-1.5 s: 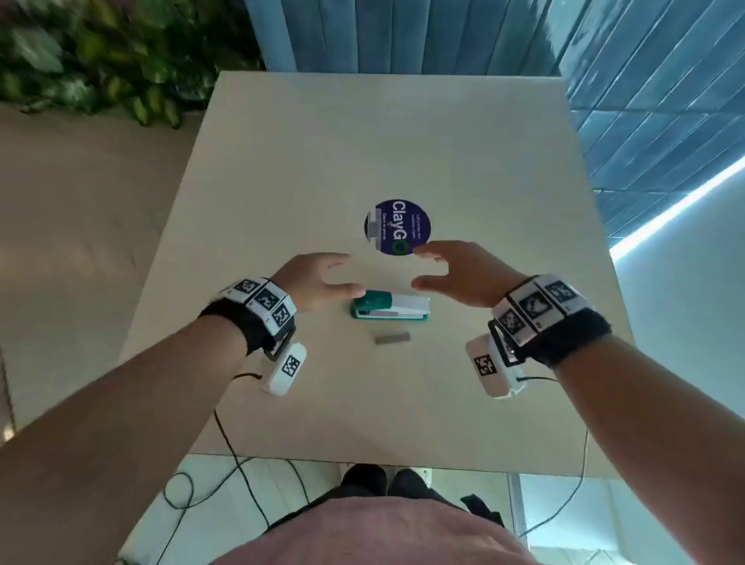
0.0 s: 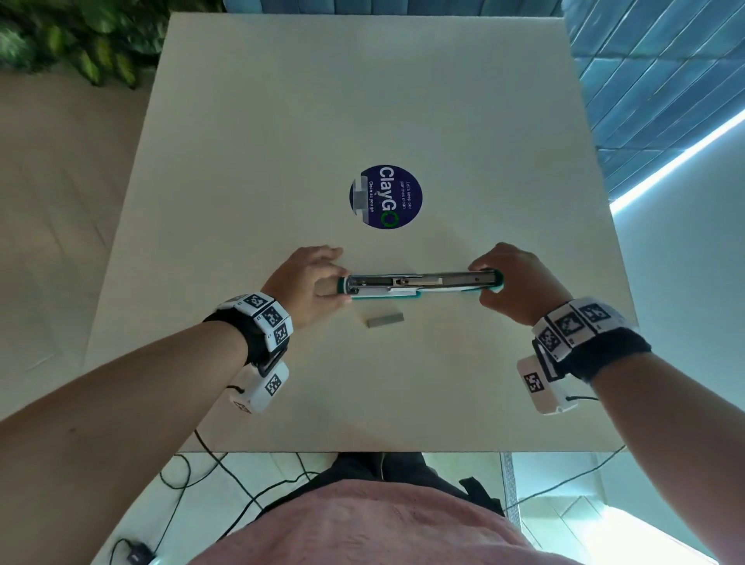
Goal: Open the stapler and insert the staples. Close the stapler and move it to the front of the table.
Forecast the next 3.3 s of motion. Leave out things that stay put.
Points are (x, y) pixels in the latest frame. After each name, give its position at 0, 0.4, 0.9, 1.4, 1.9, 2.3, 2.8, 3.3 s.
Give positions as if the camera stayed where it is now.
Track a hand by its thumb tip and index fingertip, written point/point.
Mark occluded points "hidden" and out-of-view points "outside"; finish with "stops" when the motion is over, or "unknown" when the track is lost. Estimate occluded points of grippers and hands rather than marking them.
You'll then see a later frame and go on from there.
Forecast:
grey strip of staples: (384, 319) (384, 319) (388, 320) (370, 281) stops
left hand: (347, 298)/(346, 273) (354, 302)/(348, 263) (387, 326)/(387, 323) (374, 286)/(375, 283) (379, 285)/(376, 280) (373, 292)/(375, 278) (368, 292)/(365, 290) (344, 409)/(315, 410)

